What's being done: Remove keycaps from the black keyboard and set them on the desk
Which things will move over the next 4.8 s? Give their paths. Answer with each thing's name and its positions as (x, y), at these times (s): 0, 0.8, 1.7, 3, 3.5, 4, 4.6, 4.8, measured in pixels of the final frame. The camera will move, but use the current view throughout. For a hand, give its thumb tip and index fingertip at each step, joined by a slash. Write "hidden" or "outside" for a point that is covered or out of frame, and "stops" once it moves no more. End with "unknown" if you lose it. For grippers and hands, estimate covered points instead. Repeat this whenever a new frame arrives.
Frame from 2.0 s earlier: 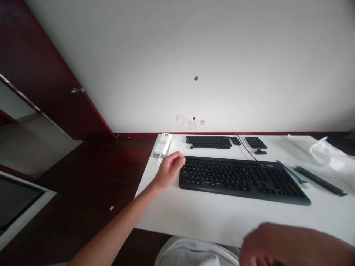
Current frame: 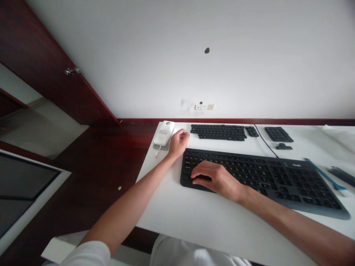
right hand: (194, 183)/(192, 180) (195, 183)/(190, 181) (197, 189)/(194, 193) (191, 184)/(186, 181) (191, 185)/(186, 182) (192, 184)/(188, 183) (207, 139)/(200, 135) (206, 140)/(200, 136)

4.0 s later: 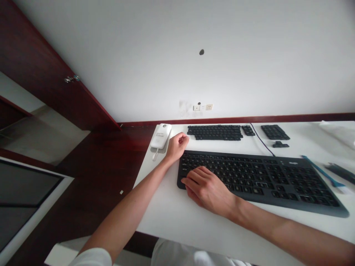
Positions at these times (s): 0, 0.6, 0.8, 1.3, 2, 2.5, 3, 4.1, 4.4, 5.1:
small black keycap: (197, 138) (197, 138) (197, 138) (197, 139) (196, 144) (197, 144) (195, 162) (192, 177) stops
right hand: (188, 186)/(184, 185) (203, 141)/(196, 136) (202, 141)/(196, 137) (202, 142)/(196, 139) (201, 144)/(195, 141) (198, 145)/(191, 142) (197, 167)/(192, 164) (197, 179)/(190, 179) stops

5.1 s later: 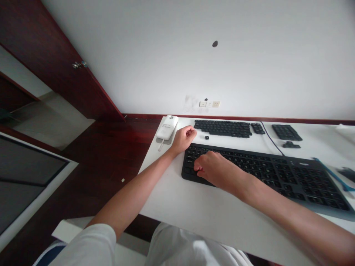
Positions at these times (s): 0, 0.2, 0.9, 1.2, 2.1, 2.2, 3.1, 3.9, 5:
left hand: (197, 131)/(193, 137) (197, 131)/(193, 137) (197, 131)/(193, 137) (197, 131)/(193, 137) (196, 132)/(193, 137) (197, 131)/(193, 137) (198, 133)/(195, 137) (198, 132)/(195, 138) (206, 139)/(204, 132)
right hand: (201, 171)/(196, 172) (202, 169)/(196, 172) (202, 170)/(195, 173) (201, 169)/(198, 174) (200, 178)/(198, 168) (200, 178)/(199, 167) (201, 176)/(198, 164) (215, 135)/(208, 133) (209, 137)/(204, 131)

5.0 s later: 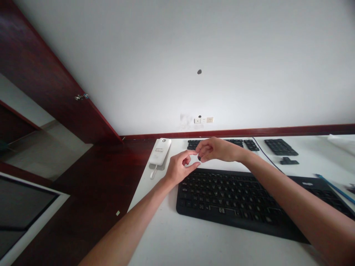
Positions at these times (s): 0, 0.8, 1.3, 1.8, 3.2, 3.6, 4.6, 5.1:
small black keycap: (199, 157) (206, 160) (203, 189) (195, 235) hidden hidden hidden (184, 163)
left hand: (199, 163)/(197, 155) (194, 159)/(193, 155) (191, 160)/(193, 159) (192, 161)/(193, 160) (192, 161)/(193, 161) (192, 162)/(193, 161) (195, 168)/(190, 171) (193, 165)/(190, 167)
right hand: (201, 162)/(197, 155) (209, 161)/(203, 161) (209, 192)/(201, 193) (207, 195)/(201, 203) outside unknown

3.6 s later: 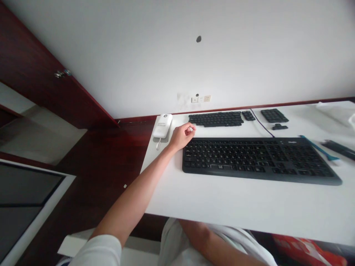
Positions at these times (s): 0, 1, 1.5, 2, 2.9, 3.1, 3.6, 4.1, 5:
small black keycap: hidden hidden (188, 132) (186, 137) (202, 128) (200, 128) (200, 128) (202, 130) (202, 161)
left hand: (194, 133)/(195, 132) (196, 138)/(191, 141) (194, 136)/(192, 139) (191, 138)/(189, 142) (201, 132)/(199, 127) (201, 132)/(198, 129) (202, 132)/(200, 128) (206, 136)/(200, 129) (192, 131)/(193, 127)

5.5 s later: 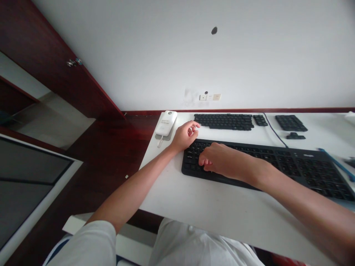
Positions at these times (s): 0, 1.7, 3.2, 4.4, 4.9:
blue cleaning brush: (341, 166) (341, 166) (341, 166) (338, 160) outside
left hand: (196, 132)/(199, 129) (198, 135)/(202, 134) (197, 125)/(197, 130) (198, 125)/(198, 131) (201, 126)/(199, 133)

